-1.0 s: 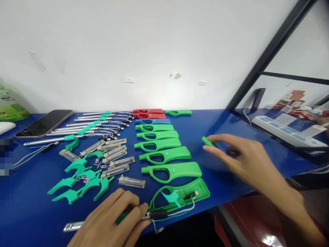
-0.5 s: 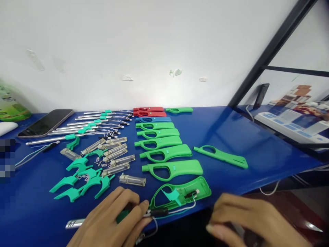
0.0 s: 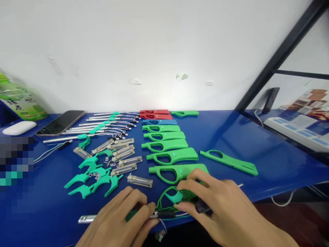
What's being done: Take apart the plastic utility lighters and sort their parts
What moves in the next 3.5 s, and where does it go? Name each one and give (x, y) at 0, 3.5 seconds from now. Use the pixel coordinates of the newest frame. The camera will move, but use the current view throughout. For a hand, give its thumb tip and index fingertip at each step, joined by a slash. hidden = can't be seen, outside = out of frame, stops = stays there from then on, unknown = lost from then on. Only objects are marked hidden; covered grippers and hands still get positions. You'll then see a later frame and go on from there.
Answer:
open green lighter shell half: (185, 196) (199, 124)
right hand: (181, 201)/(177, 193) (215, 121)/(211, 123)

